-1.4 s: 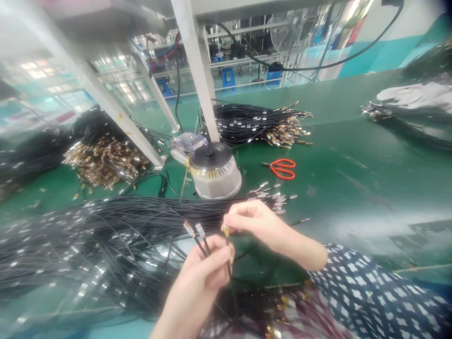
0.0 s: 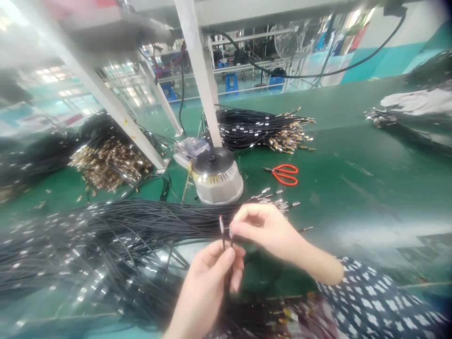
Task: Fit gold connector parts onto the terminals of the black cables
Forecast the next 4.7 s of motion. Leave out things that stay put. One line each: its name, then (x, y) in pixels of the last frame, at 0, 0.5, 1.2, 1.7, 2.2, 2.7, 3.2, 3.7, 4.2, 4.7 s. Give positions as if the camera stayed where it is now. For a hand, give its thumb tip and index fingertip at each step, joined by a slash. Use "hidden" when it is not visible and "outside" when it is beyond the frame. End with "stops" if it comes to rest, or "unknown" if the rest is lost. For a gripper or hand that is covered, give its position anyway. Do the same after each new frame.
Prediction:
small bunch of black cables with silver terminals: (226, 245) (205, 249) (200, 249) (197, 251) (205, 252) (206, 250) (212, 252) (211, 254) (209, 252) (208, 249)
small gold piece: hidden hidden (212, 180) (209, 186) (234, 248) (230, 237) (226, 245) (225, 245) (225, 241) (223, 239)
left hand: (236, 244)/(242, 252) (226, 243)/(224, 246) (219, 245)/(219, 250) (216, 246)/(217, 252) (226, 243)/(224, 244) (229, 241)/(224, 240) (231, 246)/(226, 232) (231, 249)/(228, 234) (224, 239)/(227, 237) (229, 244)/(222, 250)
right hand: (228, 227)/(234, 230) (218, 212)/(222, 220) (210, 177)/(217, 178) (211, 180)/(219, 177) (226, 230)/(244, 257) (233, 236)/(235, 244) (230, 243)/(234, 249) (229, 241)/(234, 247) (227, 241)/(234, 247) (229, 237)/(230, 245)

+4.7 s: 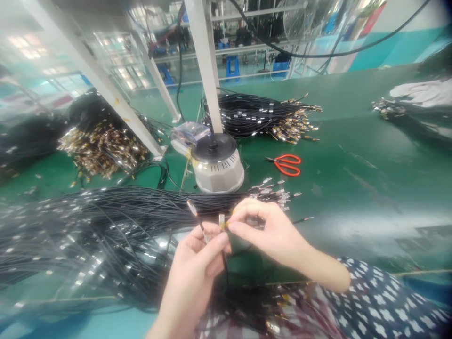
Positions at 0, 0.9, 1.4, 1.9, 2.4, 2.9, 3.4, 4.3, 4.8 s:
small bunch of black cables with silver terminals: (209, 236) (208, 240) (226, 229) (201, 222) (201, 245) (204, 242) (211, 241) (210, 251) (209, 241)
small gold piece: (232, 213) hidden hidden (232, 209) (242, 218) (240, 220) (239, 223) (232, 234) (229, 232)
left hand: (231, 232)/(223, 238) (235, 240)/(231, 252) (236, 237)/(237, 236) (219, 227)/(217, 228) (231, 232)/(230, 231) (234, 228)/(227, 237) (234, 232)/(230, 219) (238, 240)/(231, 227) (227, 229)/(229, 235)
right hand: (230, 225)/(231, 233) (227, 238)/(231, 238) (227, 227)/(230, 224) (228, 224)/(232, 230) (247, 205)/(243, 203) (244, 209)/(235, 212) (240, 226)/(243, 231) (236, 234)/(240, 238) (232, 234)/(237, 240)

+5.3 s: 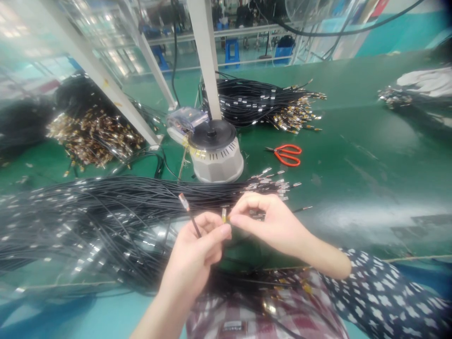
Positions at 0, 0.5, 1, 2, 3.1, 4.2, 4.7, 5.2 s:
small bunch of black cables with silver terminals: (201, 231) (203, 232) (204, 233) (231, 224) (222, 221) (218, 218) (211, 217) (222, 219)
small gold piece: hidden hidden hidden hidden hidden (235, 220) (234, 214) (234, 208)
small gold piece: hidden hidden hidden hidden hidden (238, 212) (245, 202) (251, 193)
left hand: (233, 225)/(224, 230) (231, 222)/(227, 231) (229, 220)/(227, 227) (245, 231)/(248, 234) (229, 221)/(235, 230) (231, 216)/(227, 215) (227, 213)/(223, 224) (226, 218)/(223, 205)
right hand: (232, 219)/(231, 226) (229, 216)/(231, 225) (229, 215)/(231, 225) (228, 196)/(228, 202) (196, 155)/(192, 165) (225, 196)/(239, 236) (232, 203)/(229, 215) (234, 209)/(237, 214)

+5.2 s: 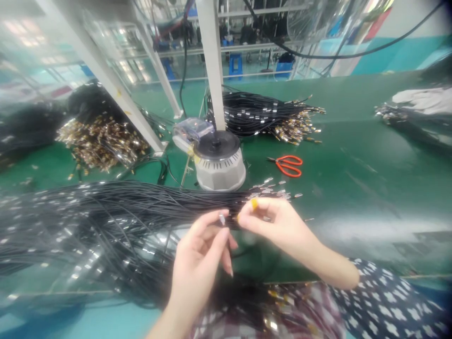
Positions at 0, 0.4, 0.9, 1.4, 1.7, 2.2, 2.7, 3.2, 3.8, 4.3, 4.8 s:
small bunch of black cables with silver terminals: (225, 229) (230, 231) (231, 233) (232, 231) (230, 230) (228, 231) (232, 231) (241, 258) (264, 276) hidden hidden
single black cable with silver terminal: (305, 220) (305, 220) (305, 220) (305, 220) (305, 220) (305, 220) (305, 220) (305, 220) (305, 220) (305, 220) (269, 239)
small gold piece: (237, 218) (232, 229) (232, 230) (233, 228) (232, 224) (228, 224) (232, 226) (241, 255) hidden hidden hidden
small gold piece: (254, 203) (248, 208) (248, 209) (247, 207) (247, 206) (250, 207) (244, 207) (252, 224) (324, 184) (315, 191) (326, 186)
left hand: (229, 228)/(226, 214) (234, 237)/(230, 222) (236, 238)/(231, 223) (239, 234)/(235, 228) (236, 232)/(230, 240) (235, 231)/(231, 238) (235, 230)/(234, 234) (246, 261)/(245, 276) (246, 270)/(256, 283) (232, 228)/(236, 226) (201, 244)/(211, 240)
right hand: (237, 219)/(240, 224) (232, 228)/(236, 234) (232, 230)/(237, 234) (235, 227)/(239, 230) (234, 216)/(233, 227) (232, 219)/(235, 227) (231, 220)/(237, 228) (239, 252)/(243, 251) (311, 191)/(308, 194) (304, 195)/(300, 199) (314, 191)/(309, 195)

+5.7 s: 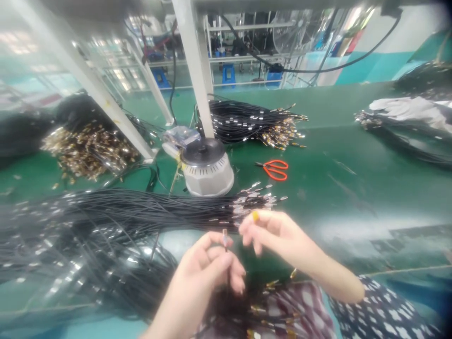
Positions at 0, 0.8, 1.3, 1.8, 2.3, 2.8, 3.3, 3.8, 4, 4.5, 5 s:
single black cable with silver terminal: (227, 256) (217, 252) (214, 245) (220, 254) stops
small gold piece: (255, 216) (247, 240) (241, 254) (232, 237) (228, 246) (226, 245) (225, 246) (224, 246) (224, 246) (224, 243) (221, 243)
left hand: (238, 251)/(231, 247) (242, 252)/(234, 259) (236, 244)/(227, 255) (230, 247)/(222, 254) (228, 251)/(223, 236) (229, 250)/(223, 238) (229, 250)/(224, 238) (231, 251)/(226, 238) (231, 249)/(225, 238) (230, 247)/(224, 248) (228, 248)/(222, 256)
right hand: (241, 234)/(240, 236) (243, 267)/(256, 276) (242, 257)/(234, 222) (235, 239)/(238, 227) (230, 247)/(233, 233) (229, 245)/(234, 233) (228, 244)/(234, 233) (226, 245)/(233, 236) (224, 244)/(235, 238) (227, 240)/(237, 239) (225, 236)/(226, 239)

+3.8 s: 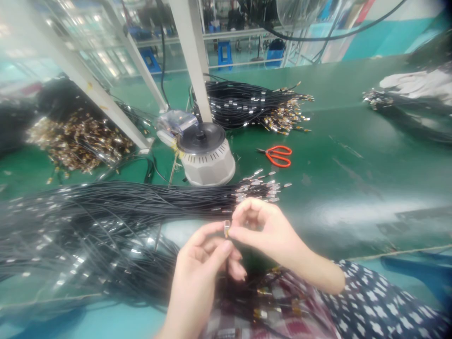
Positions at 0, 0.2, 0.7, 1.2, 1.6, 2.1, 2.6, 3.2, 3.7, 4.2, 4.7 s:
single black cable with silver terminal: (227, 245) (226, 244) (227, 241) (225, 242) (224, 243) (226, 244) (223, 250) (256, 277) stops
thick handful of black cables: hidden hidden hidden hidden hidden hidden hidden (211, 207) (206, 208) (198, 213) (184, 209)
small gold piece: (227, 234) (227, 234) (227, 231) (224, 232) (223, 233) (225, 236) (223, 240) (273, 270) stops
left hand: (235, 239)/(229, 226) (235, 238)/(228, 226) (233, 236)/(228, 237) (231, 237)/(226, 245) (232, 239)/(231, 247) (233, 243)/(231, 252) (227, 251)/(233, 267) (237, 250)/(241, 252) (194, 217)/(200, 207) (180, 220)/(192, 210) (162, 215)/(179, 204)
right hand: (230, 233)/(236, 225) (228, 233)/(238, 226) (230, 229)/(241, 228) (228, 225)/(229, 228) (225, 230)/(230, 239) (225, 236)/(231, 240) (231, 226)/(233, 232) (261, 196)/(258, 201) (261, 199)/(257, 205) (263, 201)/(259, 207) (274, 190)/(271, 198)

